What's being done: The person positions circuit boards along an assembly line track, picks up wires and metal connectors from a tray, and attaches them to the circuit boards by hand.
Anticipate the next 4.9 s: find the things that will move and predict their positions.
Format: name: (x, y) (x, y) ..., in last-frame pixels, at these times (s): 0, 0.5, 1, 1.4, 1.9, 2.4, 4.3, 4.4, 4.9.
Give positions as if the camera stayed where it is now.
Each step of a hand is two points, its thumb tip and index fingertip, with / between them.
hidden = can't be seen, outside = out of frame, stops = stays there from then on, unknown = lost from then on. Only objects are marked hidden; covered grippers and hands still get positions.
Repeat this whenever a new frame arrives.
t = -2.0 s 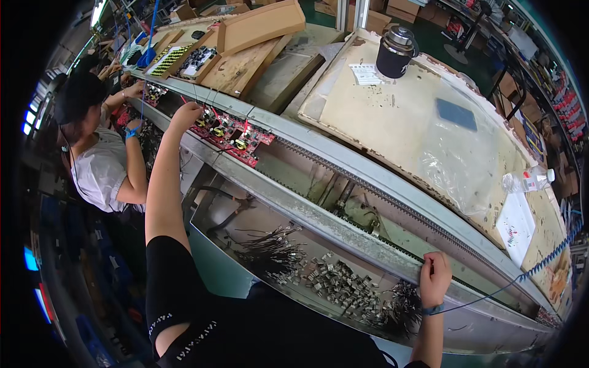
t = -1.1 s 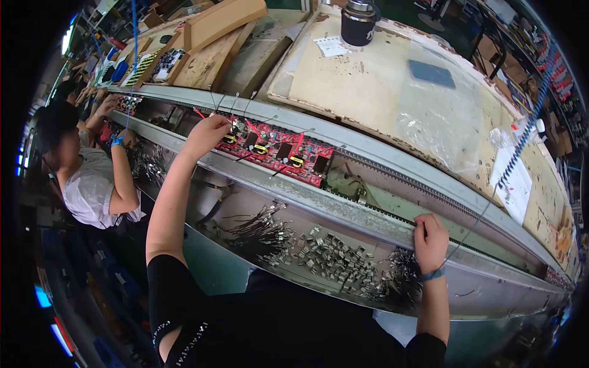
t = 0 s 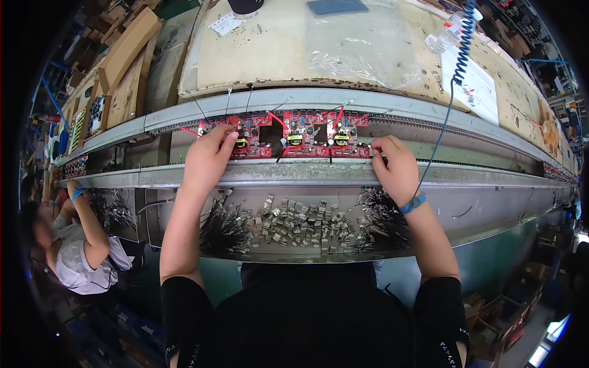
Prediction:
left hand: (234, 134)/(230, 127) (223, 135)/(219, 130) (223, 135)/(219, 129) (224, 136)/(221, 129) (210, 131)/(207, 125) (273, 218)/(275, 212) (295, 220)/(294, 211) (295, 220)/(294, 211) (305, 228)/(304, 218)
right hand: (377, 152)/(376, 146) (376, 153)/(375, 148) (377, 151)/(373, 139) (356, 153)/(349, 131) (362, 152)/(355, 133) (338, 212)/(336, 206) (372, 158)/(369, 153) (372, 158)/(369, 153) (361, 175)/(353, 169)

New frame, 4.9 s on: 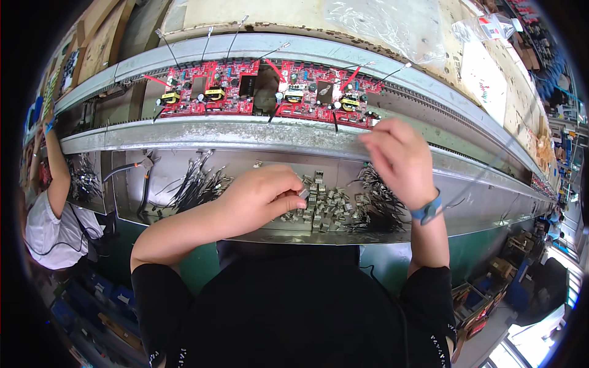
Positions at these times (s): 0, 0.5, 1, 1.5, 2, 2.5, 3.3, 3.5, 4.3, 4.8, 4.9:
small silver metal connector: (304, 193) (297, 192) (327, 122) (331, 112) (330, 113) hidden hidden hidden hidden hidden hidden
left hand: (298, 203)/(298, 191) (303, 201)/(297, 203) (292, 200)/(298, 200) (293, 202)/(300, 204) (293, 204)/(300, 205) (285, 182)/(293, 183) (256, 153)/(262, 146) (251, 135)/(256, 113) (278, 129)/(273, 87) (277, 129)/(276, 89) (278, 129)/(278, 90)
right hand: (371, 150)/(364, 142) (308, 202)/(296, 188) (332, 128)/(330, 115) (338, 115)/(335, 109) (337, 112)/(337, 111) (332, 128)/(329, 111) (380, 123)/(380, 111) (377, 124)/(378, 110) (351, 155)/(342, 121) (371, 136)/(370, 108) (377, 128)/(378, 104)

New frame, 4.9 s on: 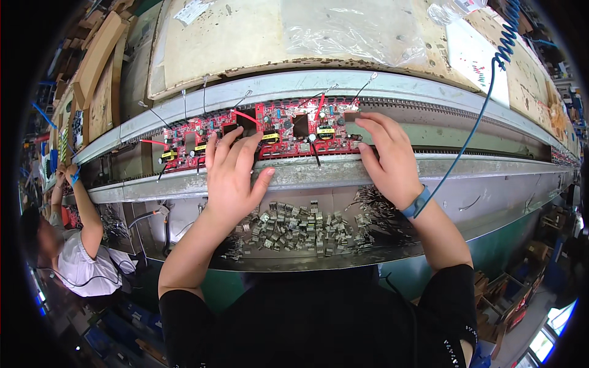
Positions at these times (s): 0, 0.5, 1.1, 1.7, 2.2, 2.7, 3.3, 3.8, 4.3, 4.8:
left hand: (267, 168)/(257, 133) (275, 169)/(264, 130) (275, 174)/(271, 140) (270, 175)/(268, 145) (272, 175)/(269, 144) (272, 175)/(268, 141) (266, 166)/(258, 130) (183, 208)/(179, 200) (195, 227)/(189, 222) (202, 233)/(197, 232)
right hand: (362, 147)/(358, 123) (365, 147)/(360, 130) (366, 146)/(360, 132) (365, 148)/(360, 134) (363, 149)/(359, 134) (363, 147)/(357, 133) (360, 143)/(356, 128) (377, 133)/(368, 121) (405, 154)/(393, 140) (414, 213)/(411, 208)

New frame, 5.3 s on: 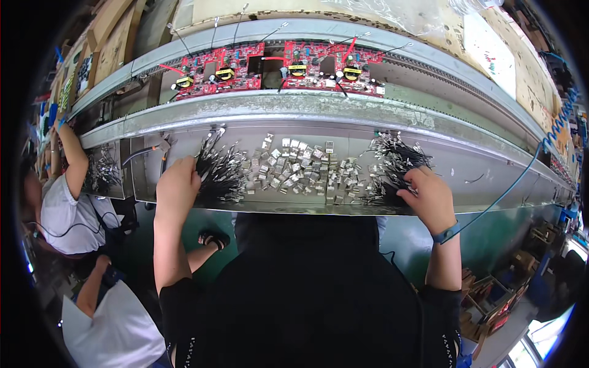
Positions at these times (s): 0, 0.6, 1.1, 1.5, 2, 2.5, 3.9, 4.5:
black wire with metal terminal: hidden hidden hidden (164, 135) (298, 36) (297, 44) (295, 47) (300, 50)
black wire with metal terminal: hidden hidden hidden (426, 168) (409, 78) (391, 63) hidden (385, 64)
left hand: (193, 173)/(191, 170) (186, 170)/(184, 167) (185, 171)/(183, 167) (170, 142)/(169, 139) (301, 48)/(292, 45) (294, 52)/(291, 54) (296, 53)/(294, 54) (301, 63)/(299, 61)
right hand: (404, 189)/(412, 181) (413, 185)/(418, 181) (418, 181)/(421, 178) (430, 176)/(431, 173) (403, 84)/(402, 80) (384, 69)/(386, 67) unknown

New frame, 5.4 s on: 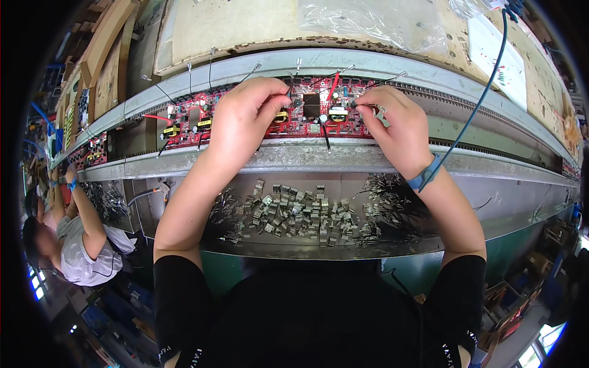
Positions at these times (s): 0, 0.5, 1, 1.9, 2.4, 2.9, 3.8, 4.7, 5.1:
black wire with metal terminal: hidden (236, 64) (281, 100) (288, 100) (294, 94) (294, 94) (294, 94) (294, 94) hidden
black wire with metal terminal: (368, 106) (368, 104) (365, 107) (371, 102) (370, 102) (370, 99) (358, 97) stops
left hand: (285, 100)/(281, 90) (255, 74)/(251, 75) (290, 114)/(288, 111) (291, 114)/(286, 110) (230, 101)/(229, 94) (139, 116)/(141, 113) (133, 120)/(136, 116) (146, 117)/(142, 114) (158, 114)/(159, 119)
right hand: (363, 109)/(363, 102) (359, 112)/(367, 107) (357, 113)/(366, 106) (367, 111)/(370, 107) (367, 114)/(369, 109) (364, 118)/(371, 114) (381, 99)/(375, 98) (393, 121)/(395, 114) (284, 191)/(265, 158)

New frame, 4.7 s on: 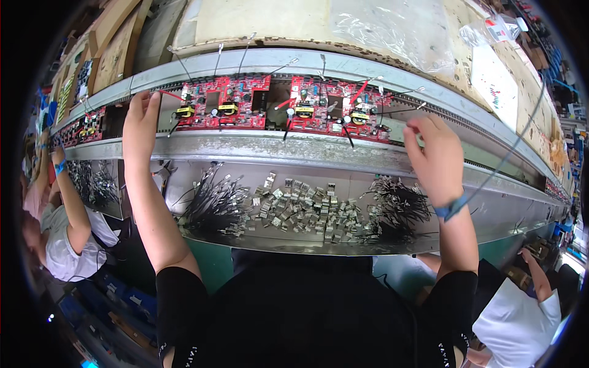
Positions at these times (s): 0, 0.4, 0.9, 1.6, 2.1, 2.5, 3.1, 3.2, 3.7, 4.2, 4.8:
red circuit board panel: (339, 109) (336, 106) (384, 115) (476, 144) stops
red circuit board panel: (222, 103) (218, 104) (239, 105) (328, 108) (327, 107) (327, 107) (330, 106) (327, 107) (333, 108) stops
left hand: (152, 95)/(147, 93) (166, 94)/(165, 100) (192, 98)/(189, 102) (269, 128)/(264, 112) (267, 134)/(264, 113) (269, 136)/(264, 114) (270, 130)/(266, 113) (270, 132)/(266, 116) (256, 158)/(259, 142) (251, 206)/(254, 194) (289, 206)/(303, 194)
right hand: (403, 129)/(405, 124) (293, 186)/(280, 151) (335, 173)/(335, 135) (427, 133)/(426, 116) (373, 108)/(366, 81) (375, 109)/(365, 81) (392, 116)/(381, 94) (387, 140)/(375, 126) (340, 191)/(332, 178) (341, 194)/(336, 183) (394, 138)/(387, 123)

